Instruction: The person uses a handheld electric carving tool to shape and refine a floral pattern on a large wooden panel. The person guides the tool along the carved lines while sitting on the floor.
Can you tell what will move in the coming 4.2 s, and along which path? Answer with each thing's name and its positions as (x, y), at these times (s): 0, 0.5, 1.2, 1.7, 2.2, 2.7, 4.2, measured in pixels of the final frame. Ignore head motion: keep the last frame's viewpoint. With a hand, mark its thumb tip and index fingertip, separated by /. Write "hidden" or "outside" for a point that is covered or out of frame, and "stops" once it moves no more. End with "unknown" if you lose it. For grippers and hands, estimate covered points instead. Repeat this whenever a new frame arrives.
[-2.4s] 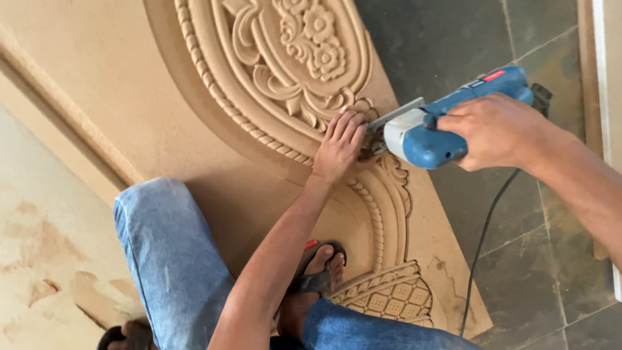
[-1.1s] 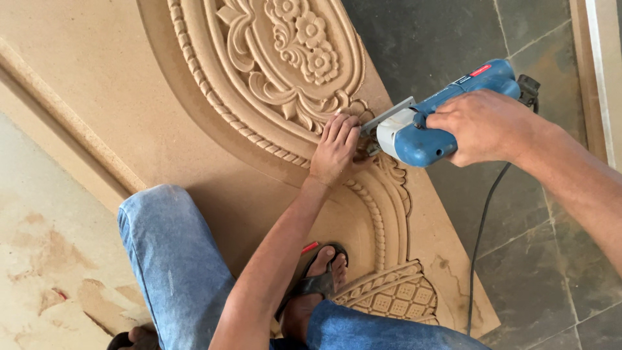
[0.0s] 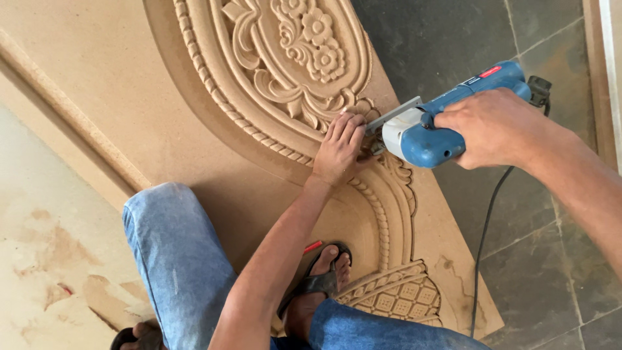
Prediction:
left hand: (368, 160)/(365, 124) (370, 158)/(363, 120) (369, 155)/(362, 118) (365, 158)/(360, 119) (367, 156)/(362, 119) (361, 158)/(355, 119) (360, 152)/(355, 114)
right hand: (467, 155)/(452, 138) (465, 150)/(456, 139) (463, 153)/(454, 141) (456, 160)/(437, 135) (456, 166)/(445, 146) (450, 160)/(433, 132) (458, 159)/(438, 130)

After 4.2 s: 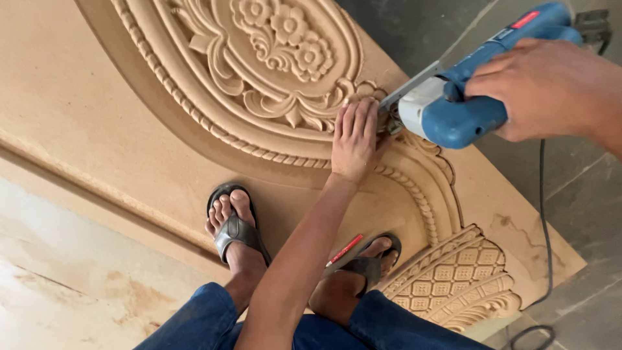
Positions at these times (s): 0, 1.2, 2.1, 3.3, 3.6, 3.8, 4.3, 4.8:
blue electric jigsaw: (468, 94) (462, 104) (465, 109) (460, 144) (461, 148) (457, 153) (449, 156) (458, 149)
left hand: (390, 136)/(374, 99) (384, 139)/(372, 98) (380, 142)/(376, 100) (375, 143)/(385, 99) (373, 142)/(387, 100) (370, 140)/(386, 100) (370, 138)/(387, 99) (369, 144)/(386, 100)
right hand: (507, 124)/(474, 94) (491, 136)/(481, 109) (485, 146)/(476, 115) (465, 176)/(465, 149) (458, 179)/(461, 151) (455, 183)/(459, 157) (451, 187)/(453, 161) (461, 182)/(460, 155)

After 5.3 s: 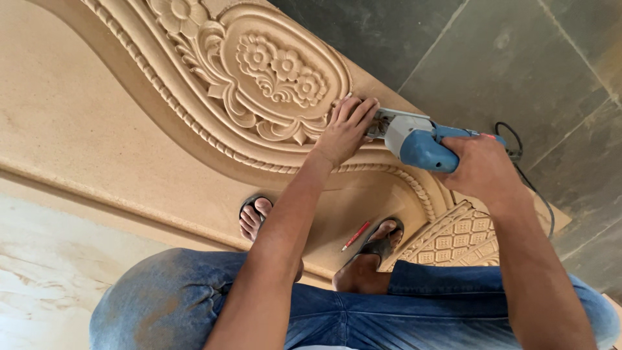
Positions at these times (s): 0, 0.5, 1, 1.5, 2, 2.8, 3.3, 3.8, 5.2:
blue electric jigsaw: (432, 143) (433, 141) (418, 148) (414, 142) (414, 143) (414, 142) stops
left hand: (368, 140)/(376, 104) (369, 141)/(374, 104) (360, 144)/(366, 113) (343, 141)/(335, 109) stops
right hand: (439, 170)/(438, 145) (434, 163)/(437, 143) (434, 175)/(437, 156) (426, 172)/(429, 157) (420, 175)/(422, 162) (417, 172)/(421, 164) (415, 170)/(419, 166) (414, 168)/(421, 162) (418, 170)/(426, 155)

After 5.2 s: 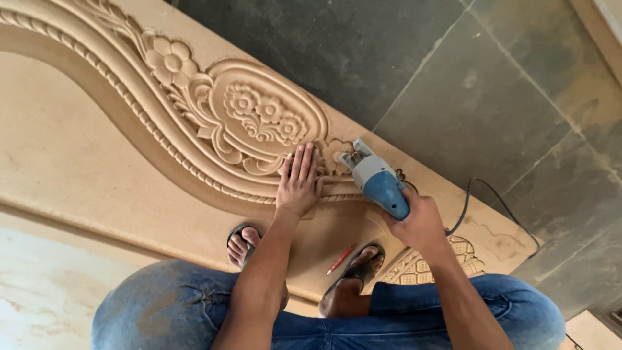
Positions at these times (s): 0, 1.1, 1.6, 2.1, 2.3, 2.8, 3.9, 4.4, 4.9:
right hand: (384, 211)/(392, 196) (381, 211)/(391, 187) (384, 208)/(389, 190) (385, 204)/(389, 188) (386, 202)/(388, 187) (387, 203)/(392, 188) (389, 201)/(392, 193) (381, 204)/(383, 198) (375, 204)/(377, 199)

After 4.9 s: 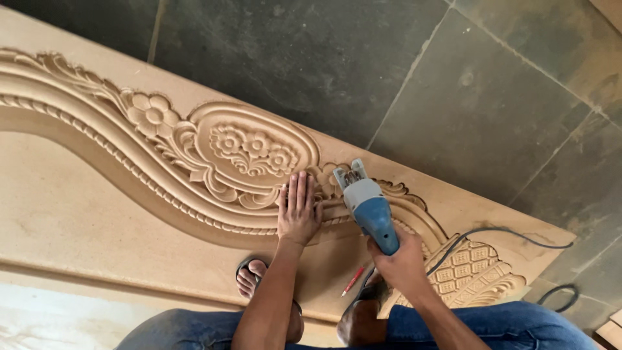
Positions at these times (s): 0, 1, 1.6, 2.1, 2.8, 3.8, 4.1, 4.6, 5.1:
blue electric jigsaw: (368, 208) (370, 208) (372, 205) (372, 202) (372, 200) (375, 195) (376, 192) (376, 187) (377, 185)
left hand: (319, 204)/(310, 177) (318, 204)/(307, 180) (320, 205)/(308, 181) (321, 204)/(311, 178) (324, 202)/(314, 177) (328, 199)/(317, 173) stops
right hand: (370, 240)/(373, 233) (360, 239)/(365, 242) (361, 237)/(366, 238) (366, 233)/(371, 230) (374, 232)/(379, 227) (383, 229)/(386, 217) (389, 225)/(389, 210) (391, 218)/(393, 204) (394, 214)/(395, 201)

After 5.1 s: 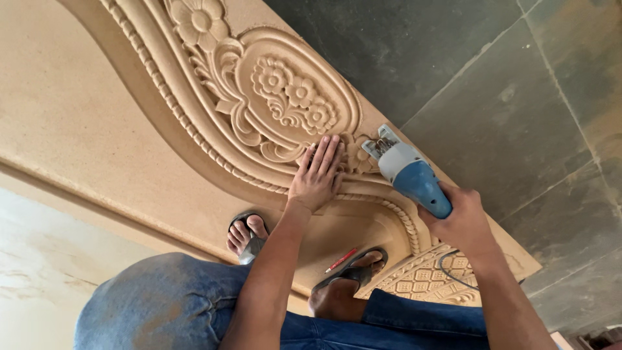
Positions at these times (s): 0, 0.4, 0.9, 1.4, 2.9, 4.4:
blue electric jigsaw: (409, 173) (413, 173) (413, 163) (420, 163) (424, 149) (432, 142)
left hand: (342, 173)/(340, 142) (344, 174)/(343, 144) (348, 167)/(342, 138) (351, 166)/(345, 140) stops
right hand: (421, 206)/(423, 194) (424, 203)/(428, 182) (428, 194)/(434, 179) (435, 193)/(444, 179) (452, 176)/(453, 155) (450, 167)/(445, 148)

